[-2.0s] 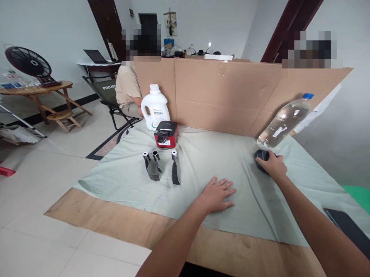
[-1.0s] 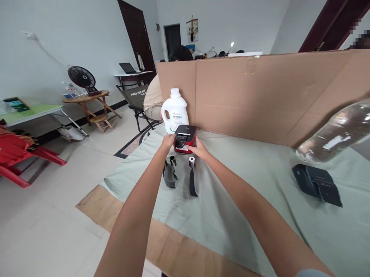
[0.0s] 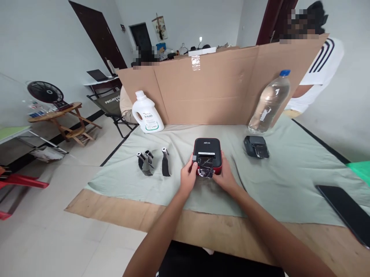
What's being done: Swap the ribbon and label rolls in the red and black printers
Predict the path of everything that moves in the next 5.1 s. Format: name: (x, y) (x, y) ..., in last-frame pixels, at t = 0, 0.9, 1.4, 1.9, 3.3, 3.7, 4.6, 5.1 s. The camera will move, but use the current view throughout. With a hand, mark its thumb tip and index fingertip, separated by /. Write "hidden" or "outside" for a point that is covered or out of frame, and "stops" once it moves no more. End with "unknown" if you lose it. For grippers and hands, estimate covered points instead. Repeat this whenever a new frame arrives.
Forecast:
red and black label printer: (208, 156) (206, 155) (205, 157) (204, 154) (195, 147) (198, 146) (198, 151) (197, 154)
matte black label roll: (165, 157) (165, 157) (165, 157) (165, 157) (165, 157) (165, 157) (163, 154) (164, 146)
glossy black ribbon roll: hidden hidden hidden (207, 159) (155, 143) (155, 145) (156, 154) (156, 154)
left hand: (197, 161)/(195, 154) (195, 165)/(197, 161) (192, 163)/(196, 162) (193, 166)/(199, 164) (193, 162)/(196, 161) (196, 162)/(198, 165) unknown
right hand: (208, 171)/(219, 150) (210, 170)/(220, 151) (213, 170)/(220, 150) (209, 148)/(205, 149) (152, 137)/(150, 137) (151, 138)/(149, 138) (155, 147)/(157, 143) (165, 144)/(167, 139)

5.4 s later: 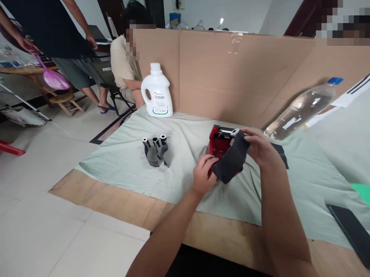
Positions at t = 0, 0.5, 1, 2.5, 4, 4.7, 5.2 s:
red and black label printer: (221, 148) (224, 146) (226, 151) (224, 157) (221, 154) (167, 118) (167, 121)
matte black label roll: (238, 146) (227, 157) (228, 161) hidden hidden hidden hidden
left hand: (215, 167)/(218, 159) (221, 169)/(225, 167) (218, 170)/(229, 168) (215, 169)/(214, 151) (215, 167)/(211, 145) (164, 123)/(163, 111) (161, 127)/(152, 112)
right hand: (238, 138)/(233, 135) (225, 152)/(218, 149) (238, 138)/(231, 139) (236, 169)/(232, 155) (220, 170)/(233, 150) (166, 127)/(175, 112) (178, 129)/(187, 115)

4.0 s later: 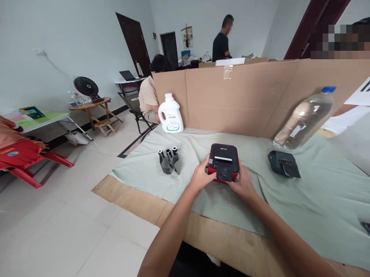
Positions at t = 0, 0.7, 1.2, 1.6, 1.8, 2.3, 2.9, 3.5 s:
red and black label printer: (224, 162) (178, 133) stops
small black printer: (283, 164) (283, 164) (283, 164) (282, 162) (280, 160) (224, 164) (225, 171) (226, 172)
left hand: (218, 173)/(214, 154) (175, 137)/(175, 128) (173, 140)/(166, 129) (163, 154)/(153, 143) (173, 160)/(168, 148) (213, 170)/(219, 158) (208, 172)/(218, 163) (211, 170)/(219, 163)
right hand: (224, 176)/(234, 157) (177, 140)/(184, 127) (186, 142)/(194, 130) (275, 167)/(289, 155) (269, 164)/(289, 156) (217, 169)/(235, 155) (224, 169)/(236, 157) (238, 167)/(239, 159)

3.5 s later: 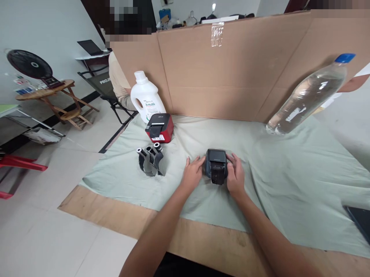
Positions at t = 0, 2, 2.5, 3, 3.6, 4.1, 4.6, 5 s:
small black printer: (216, 165) (217, 153) (217, 160) (216, 169) (216, 160) (217, 162) (214, 167) (214, 168)
black ribbon roll with white core: (142, 155) (142, 155) (137, 157) (203, 156) (214, 159) (216, 165) hidden hidden
left hand: (200, 167)/(208, 157) (209, 170)/(206, 156) unknown
right hand: (229, 163)/(231, 153) (162, 149)/(164, 143) (133, 155)/(131, 152) (208, 150)/(210, 143) (220, 156)/(214, 153) (225, 148)/(221, 142) (214, 156)/(216, 150) (207, 159)/(214, 149)

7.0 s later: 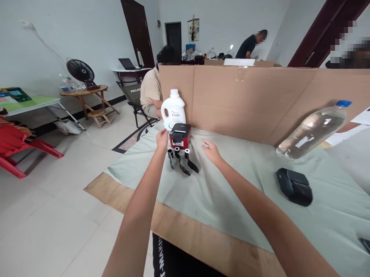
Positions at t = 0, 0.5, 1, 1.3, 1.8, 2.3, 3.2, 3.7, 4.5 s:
red and black label printer: (180, 136) (183, 133) (225, 161) (224, 171) (224, 172) (224, 172) (226, 172) (227, 170) (226, 169)
matte black label roll: hidden hidden hidden hidden hidden hidden hidden (227, 177) (225, 165)
left hand: (170, 132)/(171, 130) (175, 130)/(176, 129) (213, 164)/(209, 157) (214, 176)/(210, 168) (210, 175)/(209, 168) (210, 175)/(210, 168) (213, 177)/(218, 176) (211, 178)/(218, 176) (208, 175)/(215, 173)
right hand: (201, 146)/(200, 140) (180, 139)/(188, 127) (224, 176)/(240, 158) (225, 189)/(243, 170) (281, 182)/(306, 176) (286, 180)/(308, 175) (244, 186)/(236, 172) (242, 163)/(240, 152) (224, 160)/(218, 158)

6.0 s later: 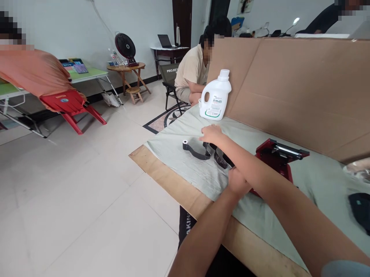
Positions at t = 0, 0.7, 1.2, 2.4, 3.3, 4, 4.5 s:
red and black label printer: hidden (277, 179) (283, 177) (280, 178) (272, 178) (273, 178) (273, 152)
black ribbon roll with thin dark core: (206, 145) (280, 156) (266, 170) hidden hidden hidden hidden
right hand: (197, 139)/(199, 135) (284, 157)/(279, 153) (274, 171)/(267, 167) (296, 182)/(298, 171) (293, 180)/(292, 167) (291, 181)/(293, 167) (272, 170)/(292, 152)

